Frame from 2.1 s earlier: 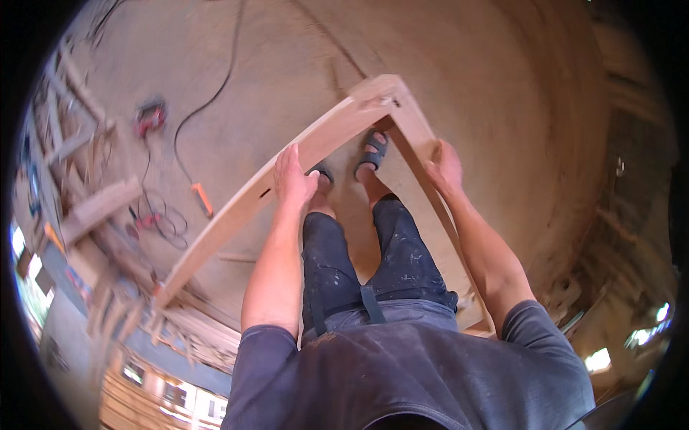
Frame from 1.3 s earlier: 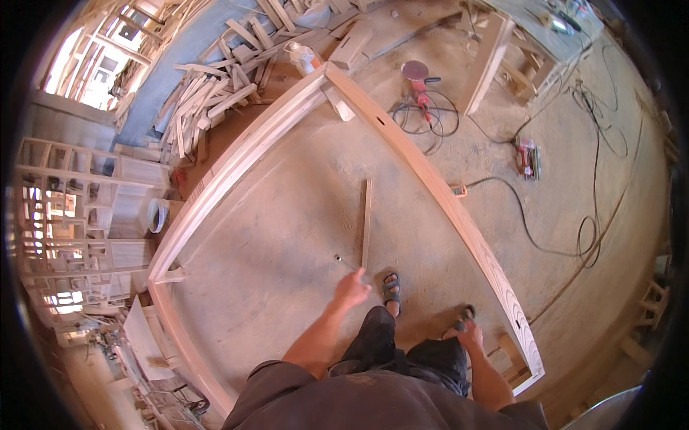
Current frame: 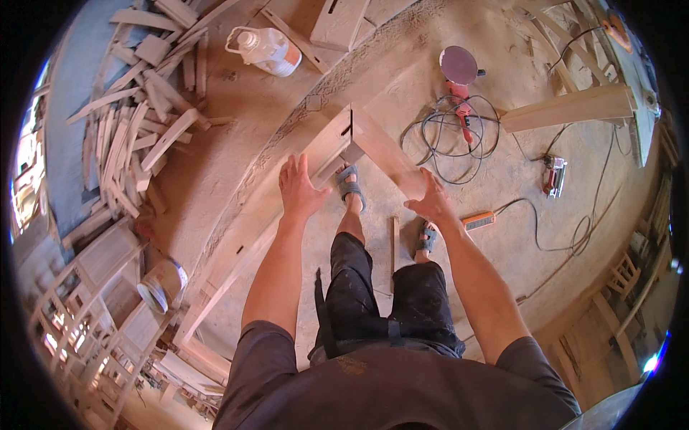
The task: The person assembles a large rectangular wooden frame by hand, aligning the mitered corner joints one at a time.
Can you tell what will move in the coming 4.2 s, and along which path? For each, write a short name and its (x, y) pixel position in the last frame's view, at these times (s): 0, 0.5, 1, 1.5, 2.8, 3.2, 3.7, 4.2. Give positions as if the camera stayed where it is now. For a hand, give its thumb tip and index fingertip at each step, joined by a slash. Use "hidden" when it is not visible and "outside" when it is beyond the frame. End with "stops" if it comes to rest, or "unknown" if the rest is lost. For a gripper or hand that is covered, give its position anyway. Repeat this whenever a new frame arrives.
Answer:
left hand: (324, 188)/(300, 154) (325, 176)/(311, 148) stops

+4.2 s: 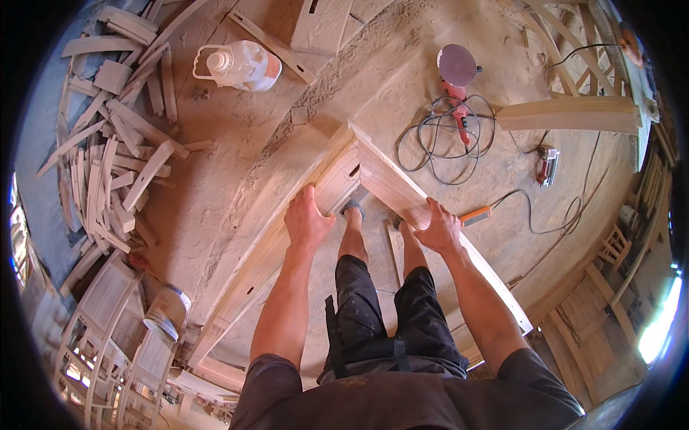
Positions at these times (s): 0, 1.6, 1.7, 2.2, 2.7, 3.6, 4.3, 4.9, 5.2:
large rectangular wooden frame: (366, 163) (371, 158) (369, 156) (366, 159) (368, 159) (373, 158) (368, 159) (379, 154) (371, 152)

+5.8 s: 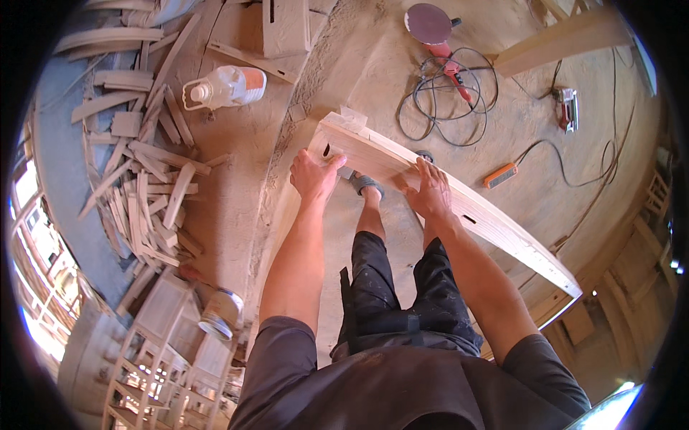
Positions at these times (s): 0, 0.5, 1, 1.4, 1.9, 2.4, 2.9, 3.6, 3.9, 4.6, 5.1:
large rectangular wooden frame: (366, 148) (422, 185) (517, 244) (517, 244) (517, 244) (555, 279) (545, 278) (534, 274) (530, 275) (482, 350) (482, 350)
left hand: (342, 160)/(308, 155) (325, 153)/(288, 133) (421, 194)/(421, 164) (521, 264)/(529, 246) (550, 276)/(557, 260) (564, 288)/(570, 276) (564, 292)/(571, 280) (562, 293)/(571, 280) (563, 292)/(571, 280) (556, 278)/(553, 270) (514, 326)/(518, 319)
right hand: (409, 190)/(421, 159) (454, 285)/(463, 268) (451, 321)/(451, 314) (462, 336)/(460, 330) (505, 331)/(503, 327) (537, 315)/(544, 316) (541, 312)/(547, 308) (539, 313)/(544, 308) (541, 312)/(546, 308) (490, 339)/(483, 338) (439, 365)/(432, 362)

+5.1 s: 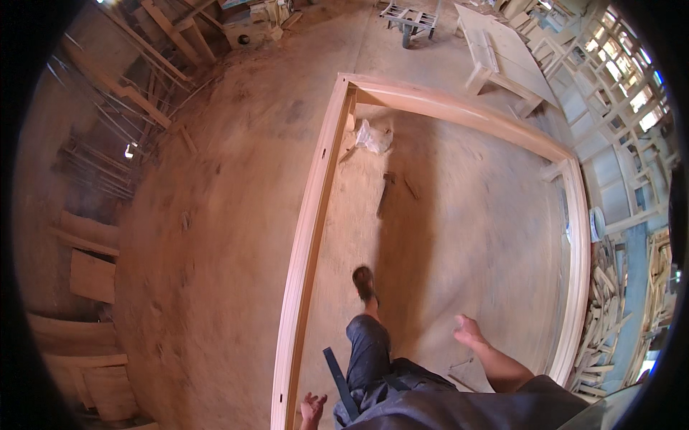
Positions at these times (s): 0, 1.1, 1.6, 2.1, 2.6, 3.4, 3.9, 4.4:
large rectangular wooden frame: (312, 204) (312, 204) (368, 116) (369, 121) (369, 125) stops
left hand: (331, 399)/(314, 393) (358, 115)/(339, 118) (360, 104)/(343, 100) stops
right hand: (456, 332)/(458, 319) (404, 104)/(402, 91) (392, 103)/(388, 90) stops

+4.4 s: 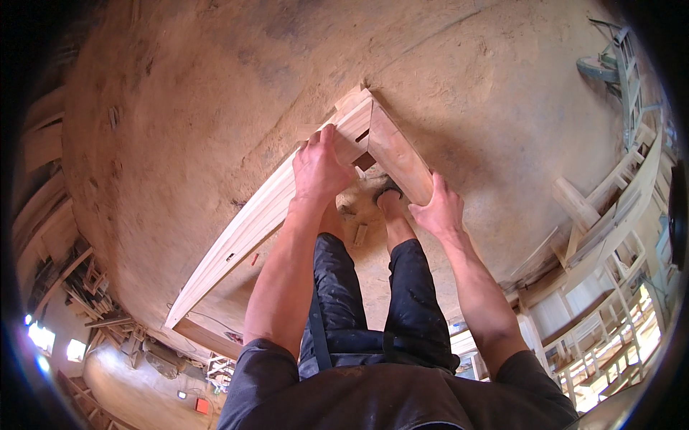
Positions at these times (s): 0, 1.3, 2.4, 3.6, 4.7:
large rectangular wooden frame: (372, 127) (373, 128) (375, 127) (370, 126) (502, 314)
left hand: (344, 166)/(329, 127) (348, 166)/(332, 127) (349, 168)/(333, 127) (365, 146)/(332, 124) (333, 181)/(323, 137)
right hand: (414, 202)/(431, 170) (415, 203)/(434, 169) (415, 205)/(435, 170) (403, 183)/(421, 158) (401, 314)/(410, 307)

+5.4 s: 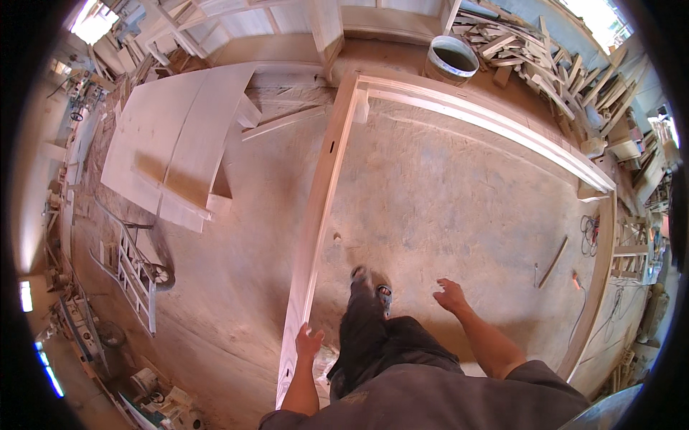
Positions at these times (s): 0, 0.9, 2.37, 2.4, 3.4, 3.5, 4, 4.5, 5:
large rectangular wooden frame: (350, 91) (350, 91) (369, 94) stops
left hand: (323, 334)/(305, 324) (352, 116)/(332, 113) (363, 96)/(343, 90) stops
right hand: (434, 293)/(438, 282) (409, 106)/(407, 85) (404, 96)/(398, 85) stops

